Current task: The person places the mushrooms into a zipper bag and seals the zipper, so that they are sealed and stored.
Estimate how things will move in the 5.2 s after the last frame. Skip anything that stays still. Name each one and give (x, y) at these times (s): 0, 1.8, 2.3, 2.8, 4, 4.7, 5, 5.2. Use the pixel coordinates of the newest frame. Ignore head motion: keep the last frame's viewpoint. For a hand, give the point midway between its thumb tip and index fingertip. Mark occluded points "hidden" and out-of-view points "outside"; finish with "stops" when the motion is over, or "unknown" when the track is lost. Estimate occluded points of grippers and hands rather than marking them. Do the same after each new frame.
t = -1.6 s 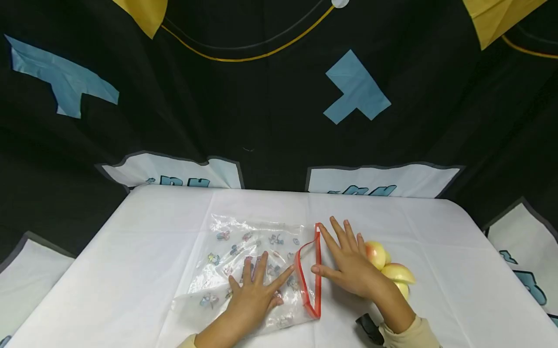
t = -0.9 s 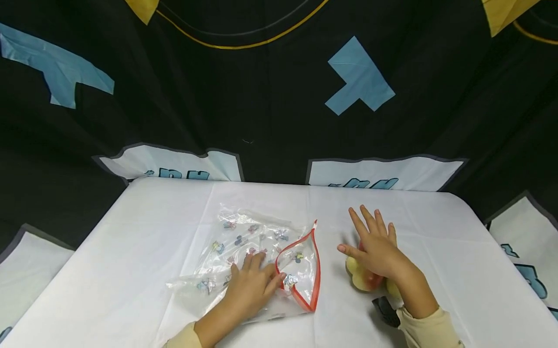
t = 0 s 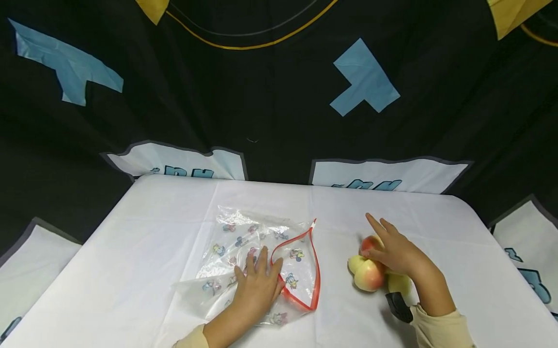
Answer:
yellow toy mushroom with red-tinted cap: (372, 247) (280, 251) (265, 236) (251, 222) stops
yellow toy mushroom with red-tinted cap: (366, 274) (366, 274) (366, 274) (366, 274) (345, 278) (322, 261) (308, 253) (290, 262)
right hand: (355, 232) (272, 253) unknown

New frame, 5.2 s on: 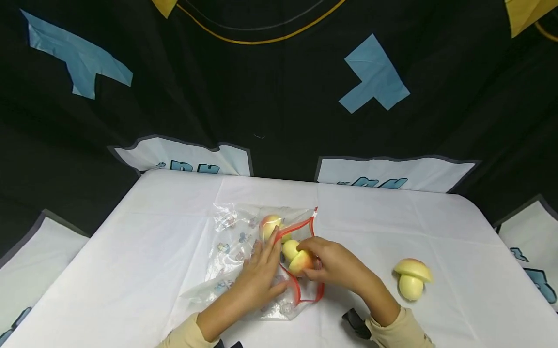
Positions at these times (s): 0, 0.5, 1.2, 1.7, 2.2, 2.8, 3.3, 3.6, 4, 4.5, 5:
yellow toy mushroom with red-tinted cap: (297, 258) (287, 252) hidden hidden (249, 242) stops
yellow toy mushroom with red-tinted cap: (412, 278) (412, 278) (412, 278) (412, 278) (412, 278) (412, 278) (397, 271) (379, 261) (328, 249) (292, 253) (288, 252)
right hand: (294, 258) (276, 256) unknown

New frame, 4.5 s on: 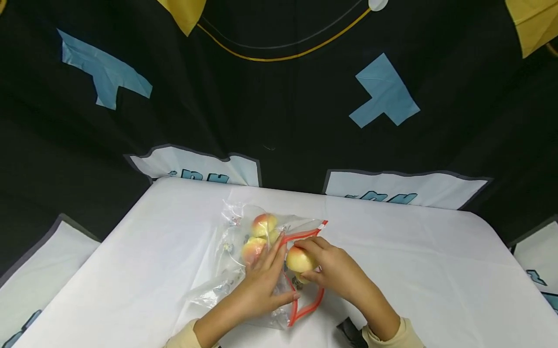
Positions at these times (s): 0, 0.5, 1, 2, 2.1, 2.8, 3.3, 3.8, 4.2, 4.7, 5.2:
clear zipper bag with red seal: (261, 266) (261, 265) (260, 266) (262, 265) (263, 265) (263, 267) (265, 269) (268, 271) (267, 270) (268, 271) (268, 283)
yellow toy mushroom with red-tinted cap: (302, 263) (298, 263) (293, 266) (284, 268) (284, 270) (282, 281) (290, 280) (301, 290) stops
left hand: (286, 265) (286, 264) (286, 265) (286, 264) (287, 265) (287, 262) (291, 269) (299, 277) (306, 319) (300, 319) outside
right hand: (292, 259) (286, 261) (281, 261) (272, 263) (271, 265) (267, 269) (277, 260) (305, 245) (328, 219) (327, 224) (322, 228)

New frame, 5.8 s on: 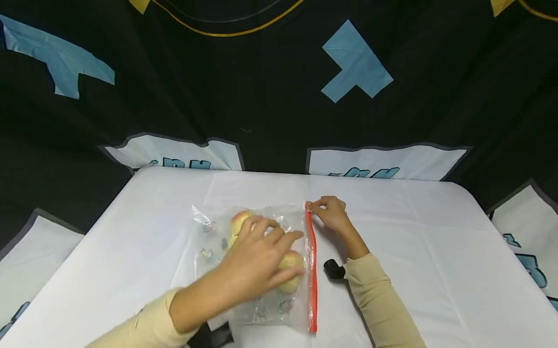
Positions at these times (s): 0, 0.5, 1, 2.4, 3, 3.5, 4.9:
left hand: (298, 252) (308, 195) (304, 206) (311, 203) (310, 203) (309, 196) (300, 186)
right hand: (302, 206) (302, 209) (300, 211) (310, 213) (307, 210) (305, 208) (303, 249)

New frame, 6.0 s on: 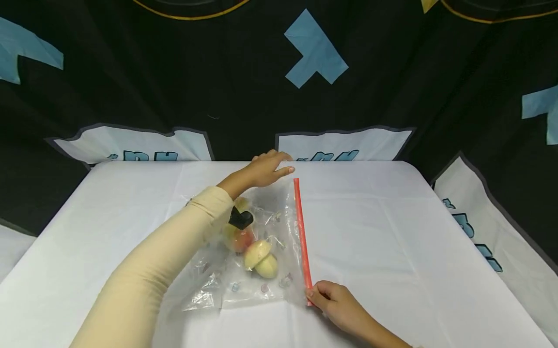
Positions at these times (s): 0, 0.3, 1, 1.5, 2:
left hand: (283, 167) (249, 188) (222, 261) (224, 260) unknown
right hand: (301, 293) (314, 240) (265, 239) unknown

